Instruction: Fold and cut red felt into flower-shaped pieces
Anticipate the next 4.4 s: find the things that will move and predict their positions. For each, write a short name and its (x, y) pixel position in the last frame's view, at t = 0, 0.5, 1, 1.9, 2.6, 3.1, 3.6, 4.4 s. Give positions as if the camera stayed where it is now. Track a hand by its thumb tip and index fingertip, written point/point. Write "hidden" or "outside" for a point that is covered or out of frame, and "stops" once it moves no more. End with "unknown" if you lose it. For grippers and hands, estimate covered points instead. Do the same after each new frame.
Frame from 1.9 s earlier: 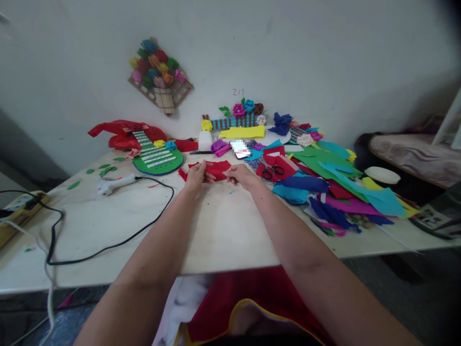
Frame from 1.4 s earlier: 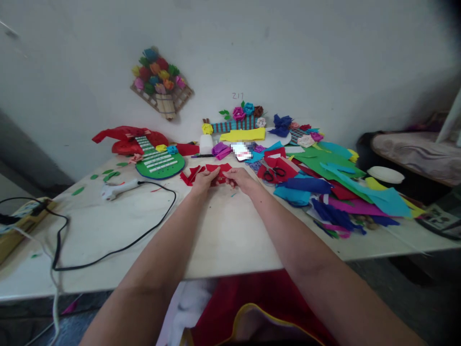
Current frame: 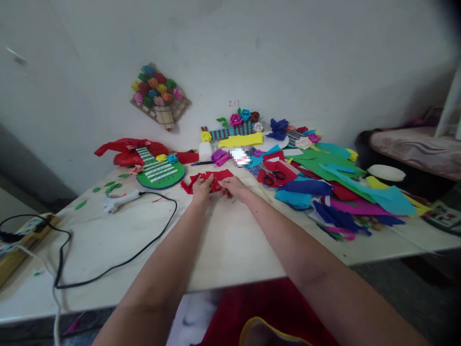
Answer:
folded red felt strip: (216, 186) (219, 186) (218, 185) (220, 186) (214, 173) (190, 181) hidden hidden
left hand: (215, 174)/(209, 183) (217, 175)/(212, 185) (214, 174)/(210, 185) (221, 176)/(221, 183) (217, 176)/(218, 182) (196, 181)/(194, 185) unknown
right hand: (216, 182)/(219, 188) (220, 182)/(224, 187) (221, 182)/(226, 188) (223, 182)/(224, 186) (218, 186)/(221, 190) (221, 185)/(221, 190) (220, 187)/(218, 187) (219, 194)/(214, 190)

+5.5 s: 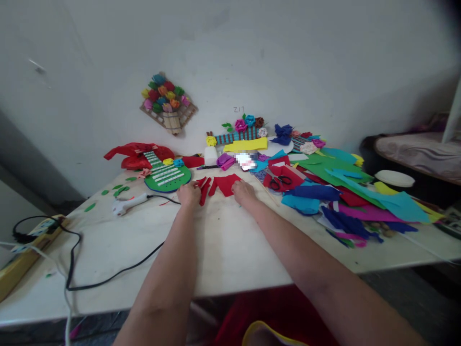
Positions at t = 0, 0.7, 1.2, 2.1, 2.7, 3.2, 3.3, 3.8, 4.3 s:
red felt square: (228, 185) (231, 180) (232, 173) (229, 186) (232, 185) (237, 188) (237, 191) (235, 201) (234, 199)
left hand: (196, 188)/(199, 184) (216, 186)/(220, 184) unknown
right hand: (235, 190)/(232, 191) (235, 191)/(233, 192) (240, 178)/(240, 180) (239, 174)/(238, 177) unknown

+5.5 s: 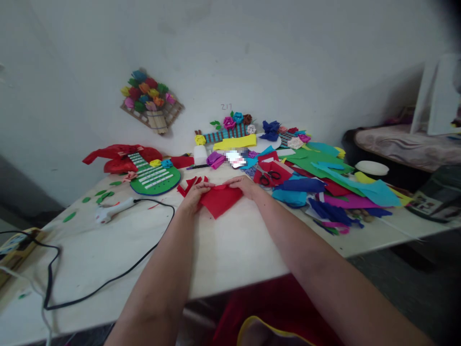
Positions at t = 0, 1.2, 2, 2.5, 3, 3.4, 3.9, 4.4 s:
right hand: (229, 188)/(224, 183) (229, 188)/(224, 183) (228, 178)/(225, 180) (222, 186)/(228, 190) (224, 187)/(229, 191) (224, 188)/(227, 191) (225, 189)/(225, 190) (222, 183)/(225, 189)

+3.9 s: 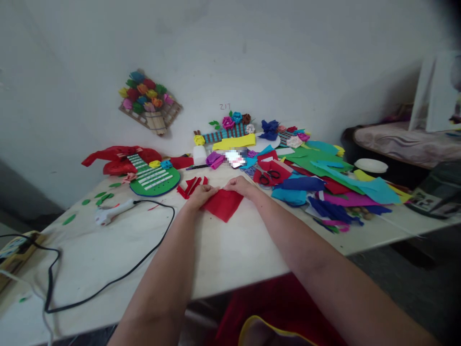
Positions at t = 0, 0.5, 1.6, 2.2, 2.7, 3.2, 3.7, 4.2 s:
left hand: (220, 191)/(215, 196) (220, 191)/(216, 195) (214, 184)/(216, 191) (213, 189)/(216, 186) (212, 190)/(216, 183) (209, 189)/(213, 184) (209, 189)/(212, 186) (214, 189)/(213, 185)
right hand: (225, 189)/(225, 190) (222, 183)/(225, 189) (225, 183)/(226, 187) (225, 181)/(226, 184) (225, 183)/(222, 180) stops

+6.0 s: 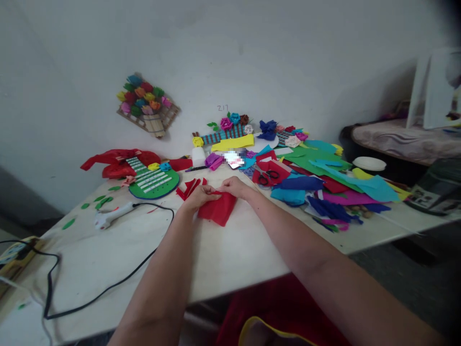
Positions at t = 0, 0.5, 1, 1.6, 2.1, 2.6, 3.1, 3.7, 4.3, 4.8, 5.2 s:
red felt square: (218, 208) (217, 187) (220, 191) (222, 190) (221, 197) (221, 197) stops
left hand: (221, 198)/(218, 196) (211, 179)/(207, 184) (216, 182)/(211, 186) (214, 180)/(207, 191) (213, 180)/(207, 190) (213, 180)/(209, 190) (211, 180)/(208, 189) stops
right hand: (218, 190)/(226, 192) (226, 170)/(221, 178) (216, 184)/(218, 181) (217, 187)/(221, 183) (214, 195)/(216, 189) (214, 192)/(215, 188) (219, 183)/(218, 182) (222, 185)/(217, 179) (220, 185)/(217, 182) stops

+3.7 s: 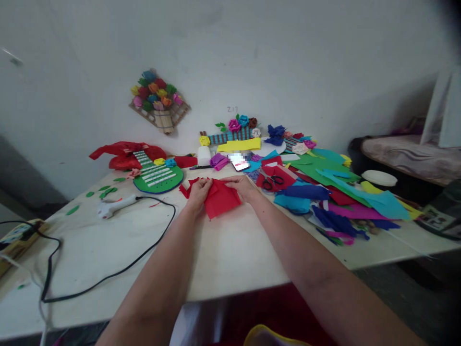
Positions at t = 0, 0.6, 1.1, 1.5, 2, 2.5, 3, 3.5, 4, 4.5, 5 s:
right hand: (225, 186)/(221, 180) (223, 186)/(220, 183) (223, 186)/(221, 185) (223, 189)/(222, 186) (222, 189)/(222, 186) (221, 187)/(226, 190) stops

